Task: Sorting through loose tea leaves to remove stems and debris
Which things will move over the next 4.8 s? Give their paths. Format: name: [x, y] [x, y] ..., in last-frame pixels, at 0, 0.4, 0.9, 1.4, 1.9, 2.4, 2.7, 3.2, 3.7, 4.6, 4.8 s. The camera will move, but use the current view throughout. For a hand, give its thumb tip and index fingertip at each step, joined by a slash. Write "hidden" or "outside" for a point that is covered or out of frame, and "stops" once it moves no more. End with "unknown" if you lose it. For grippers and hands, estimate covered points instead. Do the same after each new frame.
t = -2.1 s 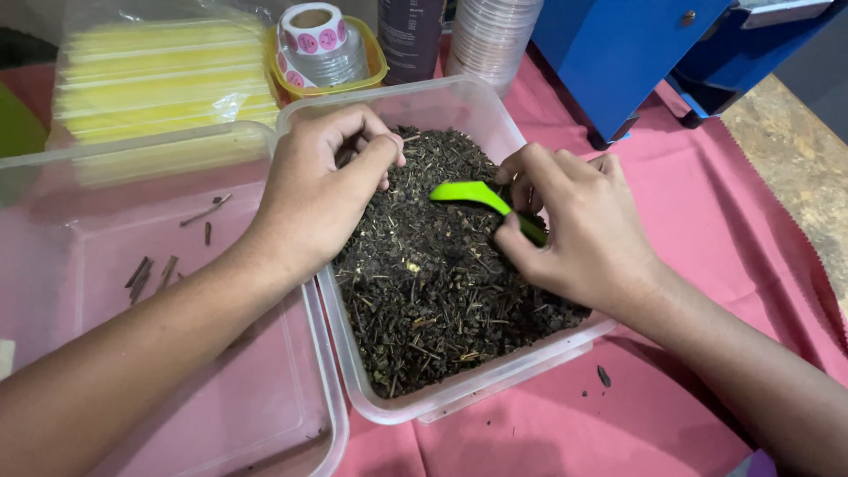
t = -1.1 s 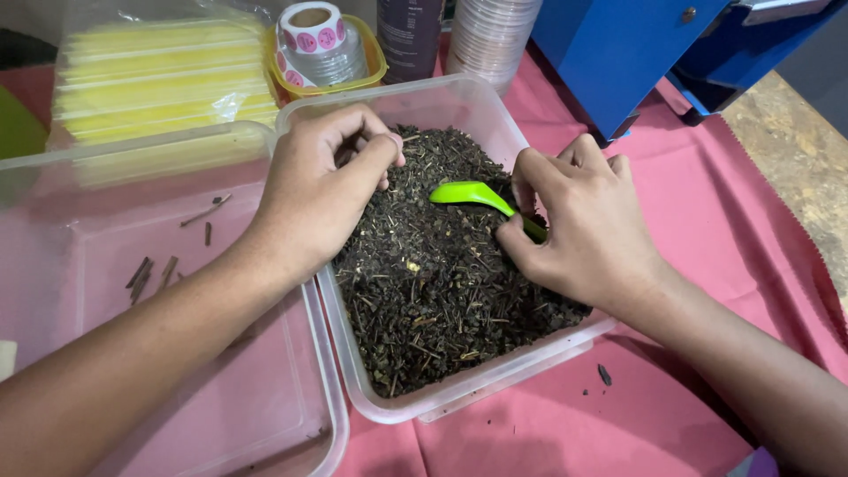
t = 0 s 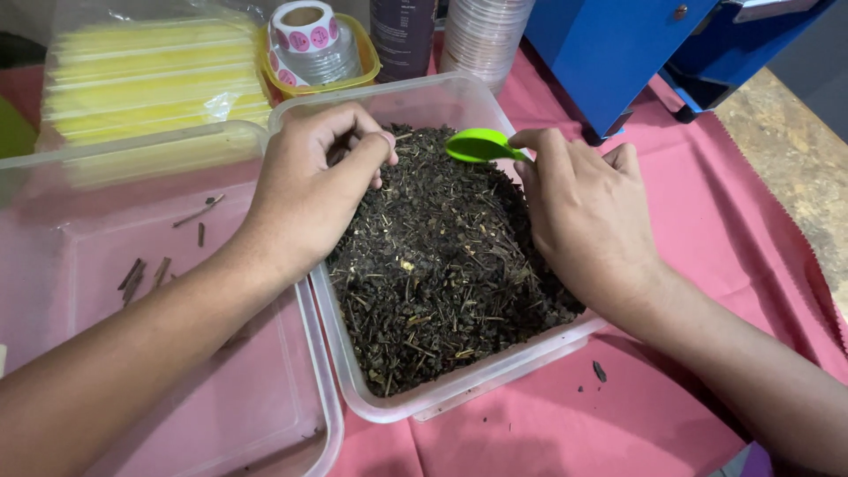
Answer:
green plastic spoon: [504, 150] [477, 197] [490, 203] [494, 155] [488, 195] [479, 221] [476, 203] [495, 164] [490, 200] [484, 174] [482, 178]
left hand: [384, 142]/[390, 169] [384, 141]/[390, 168] [386, 140]/[391, 168] [387, 137]/[392, 166] [388, 136]/[393, 166] [389, 137]/[392, 165] [390, 138]/[393, 166] [386, 142]/[392, 167] [387, 139]/[392, 165] [399, 159]/[394, 170] [412, 179]/[411, 182]
right hand: [520, 165]/[523, 150] [495, 202]/[492, 192] [529, 194]/[499, 190] [527, 181]/[505, 152] [519, 191]/[496, 189] [523, 213]/[490, 207] [496, 212]/[491, 202] [525, 189]/[513, 164] [511, 209]/[502, 196] [519, 187]/[498, 172] [522, 190]/[502, 175]

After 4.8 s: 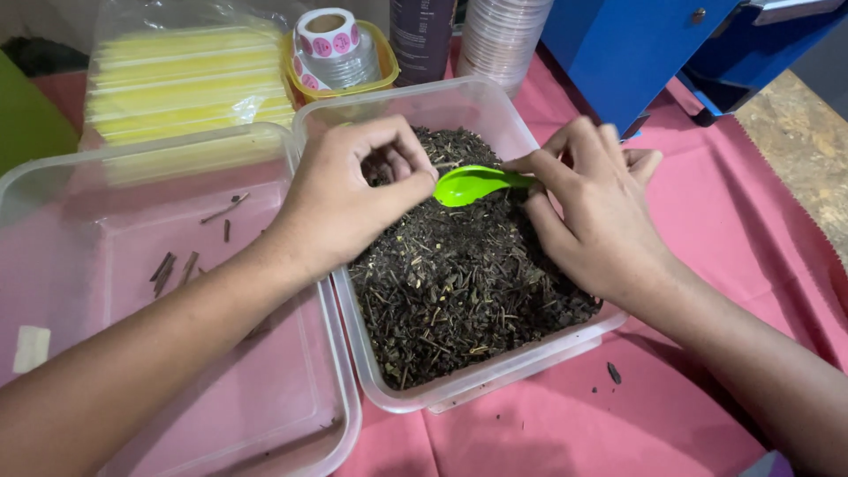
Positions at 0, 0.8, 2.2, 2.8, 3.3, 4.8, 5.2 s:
green plastic spoon: [496, 180] [491, 199] stops
thin pale tea stem: hidden [482, 215] [480, 215] [303, 296] hidden hidden hidden
left hand: [428, 181]/[427, 183] [467, 220]/[466, 219] [464, 218]/[465, 217] [281, 314]/[264, 301] [202, 337]/[164, 332] [469, 244]/[454, 216] [480, 253]/[469, 223]
right hand: [536, 192]/[516, 178] [495, 219]/[497, 212] [495, 219]/[503, 219] [310, 304]/[347, 280] [235, 304]/[230, 294] [528, 188]/[533, 175] [580, 204]/[564, 223]

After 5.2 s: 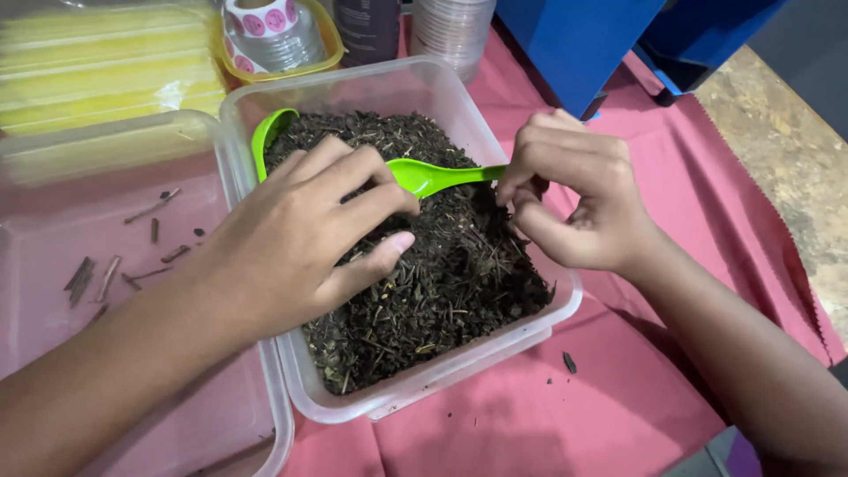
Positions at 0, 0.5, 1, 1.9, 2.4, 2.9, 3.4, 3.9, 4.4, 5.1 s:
left hand: [414, 246]/[408, 213] [412, 246]/[413, 216] [407, 246]/[414, 215] [399, 233]/[402, 198] [395, 231]/[406, 176] [399, 224]/[374, 202] [400, 222]/[367, 215] [386, 211]/[374, 199] [374, 215]/[366, 205] [383, 210]/[372, 200]
right hand: [523, 190]/[507, 211] [505, 237]/[502, 237] [462, 272]/[459, 268] [478, 246]/[466, 231] [429, 224]/[423, 215] [397, 224]/[397, 209] [398, 220]/[401, 211] [403, 207]/[395, 196] [394, 218]/[392, 199] [399, 204]/[395, 201]

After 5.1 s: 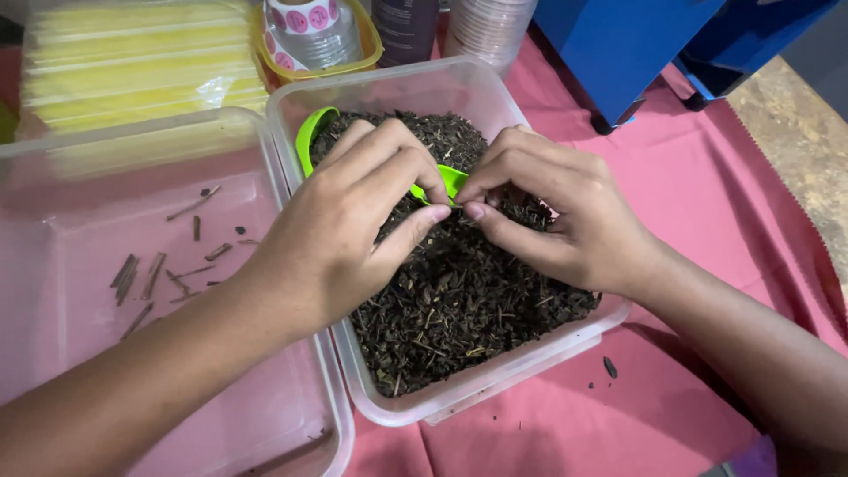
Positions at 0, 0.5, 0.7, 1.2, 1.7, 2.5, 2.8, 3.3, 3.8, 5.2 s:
short brown tea stem: [457, 205] [456, 205] [448, 202] [448, 202] [452, 207] [459, 216] [460, 212] [423, 184] [438, 182] [467, 213]
left hand: [446, 211]/[436, 200] [446, 210]/[434, 206] [435, 204]/[428, 202] [439, 208]/[430, 202] [446, 213]/[435, 205] [456, 222]/[444, 217] [454, 220]/[444, 213] [444, 196]/[436, 194] [434, 190]/[425, 184] [457, 216]/[447, 213]
right hand: [465, 205]/[459, 202] [467, 217]/[480, 212] [484, 217]/[489, 213] [502, 161]/[509, 186] [464, 221]/[459, 201] [469, 209]/[468, 207] [468, 206]/[467, 200] [482, 198]/[491, 202] [485, 211]/[490, 199] [480, 219]/[480, 214]

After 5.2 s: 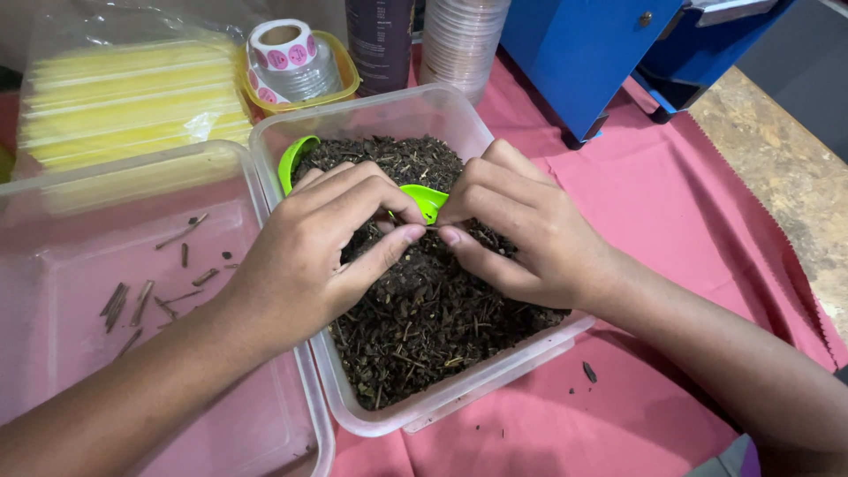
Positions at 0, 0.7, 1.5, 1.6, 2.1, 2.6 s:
right hand: [443, 233]/[445, 228] [445, 233]/[445, 227] [438, 224]/[444, 217] [438, 222]/[446, 217] [441, 223]/[442, 208] [439, 230]/[427, 206]

